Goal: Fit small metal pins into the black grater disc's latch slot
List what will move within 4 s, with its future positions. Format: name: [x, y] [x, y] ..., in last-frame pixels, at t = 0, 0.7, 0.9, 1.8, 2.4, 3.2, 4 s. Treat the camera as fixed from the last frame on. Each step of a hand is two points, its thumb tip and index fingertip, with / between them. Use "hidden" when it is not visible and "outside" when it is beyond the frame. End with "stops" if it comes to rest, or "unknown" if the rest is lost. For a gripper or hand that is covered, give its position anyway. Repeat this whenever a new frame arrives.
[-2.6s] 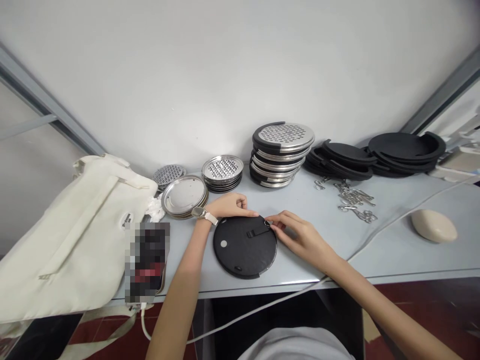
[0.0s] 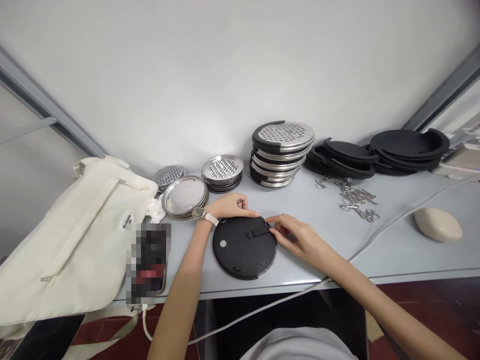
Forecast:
right hand: [273, 231]/[266, 226] [275, 230]/[268, 219] [276, 227]/[270, 214] [274, 229]/[269, 232] [279, 224]/[270, 227] [282, 219]/[277, 223] [276, 228]/[264, 227]

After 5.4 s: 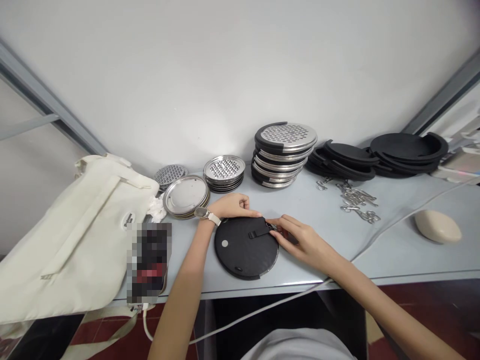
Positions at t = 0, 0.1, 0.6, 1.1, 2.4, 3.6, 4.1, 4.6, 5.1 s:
left hand: [262, 217]/[245, 214] [262, 217]/[245, 214] [262, 217]/[245, 213] [262, 218]/[245, 214] [261, 217]/[246, 213] [251, 213]/[250, 210] [254, 211]/[248, 209] [261, 216]/[245, 212] [261, 216]/[246, 212]
right hand: [275, 233]/[265, 227] [276, 233]/[265, 227] [276, 233]/[267, 227] [276, 233]/[268, 227] [280, 226]/[272, 230] [282, 224]/[275, 229] [280, 224]/[275, 229] [279, 225]/[272, 227] [275, 226]/[270, 229]

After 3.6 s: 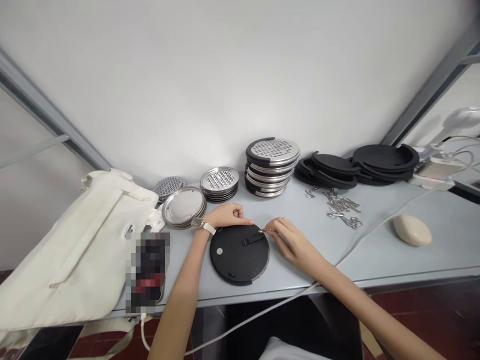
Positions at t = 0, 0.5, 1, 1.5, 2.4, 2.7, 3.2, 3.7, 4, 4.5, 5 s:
left hand: [245, 221]/[244, 218] [247, 220]/[243, 218] [254, 224]/[239, 221] stops
right hand: [272, 232]/[266, 236] [270, 232]/[266, 236] [269, 233]/[263, 235] [266, 233]/[262, 237] [266, 238]/[258, 233] [265, 238]/[259, 235] [266, 238]/[255, 233] [266, 238]/[257, 233] stops

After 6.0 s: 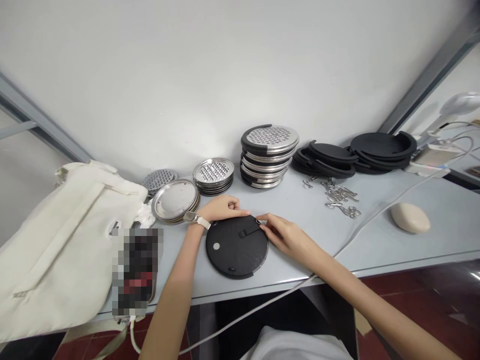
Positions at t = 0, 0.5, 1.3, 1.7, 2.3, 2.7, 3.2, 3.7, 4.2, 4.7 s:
right hand: [264, 228]/[255, 224] [265, 227]/[252, 221] [268, 226]/[257, 226] [267, 226]/[267, 231] [266, 227]/[257, 219] [265, 227]/[253, 220] [266, 225]/[252, 220] [265, 225]/[251, 220] [264, 226]/[251, 222] [264, 227]/[253, 224]

